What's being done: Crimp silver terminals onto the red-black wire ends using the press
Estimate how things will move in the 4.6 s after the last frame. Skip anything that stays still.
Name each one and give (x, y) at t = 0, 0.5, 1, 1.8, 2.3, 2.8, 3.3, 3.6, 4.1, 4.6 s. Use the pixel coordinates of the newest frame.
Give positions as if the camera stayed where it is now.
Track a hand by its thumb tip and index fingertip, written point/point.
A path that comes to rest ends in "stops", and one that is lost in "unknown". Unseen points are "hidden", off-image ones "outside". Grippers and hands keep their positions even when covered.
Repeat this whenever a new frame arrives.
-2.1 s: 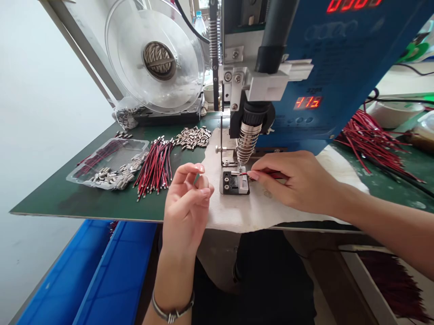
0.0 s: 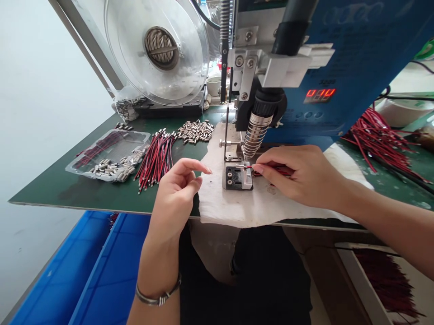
left hand: (203, 179)/(204, 173) (200, 181)/(205, 170) (217, 179)/(213, 167) (210, 175)/(213, 166) (201, 180)/(201, 163) (186, 186)/(181, 162) (202, 177)/(198, 166) (226, 164)/(223, 164) (235, 170)/(229, 171) (234, 168)/(228, 172)

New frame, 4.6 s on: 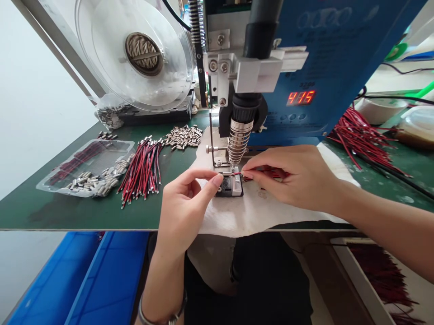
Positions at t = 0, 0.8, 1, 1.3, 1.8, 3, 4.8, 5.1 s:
left hand: (222, 176)/(217, 179) (220, 176)/(218, 180) (221, 176)/(218, 181) (224, 177)/(220, 182) (211, 177)/(211, 183) (196, 178)/(195, 187) (177, 173)/(165, 203) (176, 173)/(165, 204)

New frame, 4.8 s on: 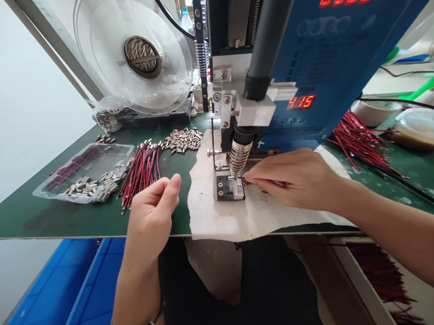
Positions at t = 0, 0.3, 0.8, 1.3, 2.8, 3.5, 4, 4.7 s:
left hand: (178, 177)/(167, 208) (177, 178)/(166, 209) (178, 178)/(166, 209) (177, 178)/(167, 209) (126, 163)/(125, 181) (136, 161)/(130, 174) (112, 154)/(108, 173) (117, 168)/(117, 168)

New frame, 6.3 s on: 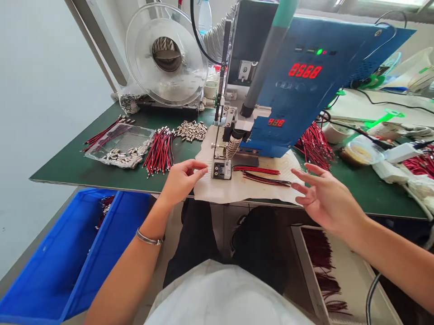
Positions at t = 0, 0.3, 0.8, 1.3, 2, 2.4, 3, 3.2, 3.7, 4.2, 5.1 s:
red wire lead: hidden hidden hidden hidden hidden hidden hidden hidden hidden (254, 185) (216, 236)
right hand: (293, 171)/(306, 165) (294, 171)/(307, 166) (295, 183)/(292, 178) unknown

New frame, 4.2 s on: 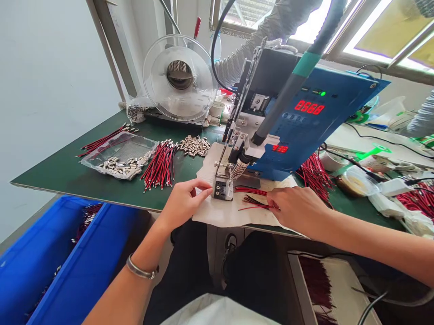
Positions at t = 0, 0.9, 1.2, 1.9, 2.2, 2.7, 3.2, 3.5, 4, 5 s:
red wire lead: (256, 208) (217, 270) (238, 237) (272, 185) (268, 183) (260, 183) (261, 184) (263, 183) (256, 195) (274, 189)
left hand: (212, 190)/(213, 193) (212, 190)/(212, 192) (213, 190)/(211, 191) (215, 166)/(214, 170) (223, 171)/(220, 171) (222, 175)/(219, 177) (224, 179)/(223, 180) stops
right hand: (274, 205)/(275, 209) (236, 267)/(249, 286) outside (261, 185)/(268, 184) (256, 183)/(267, 184) (245, 182)/(252, 180) (245, 184)/(248, 183) (249, 186)/(251, 179) (254, 198)/(254, 187) (277, 182)/(266, 189)

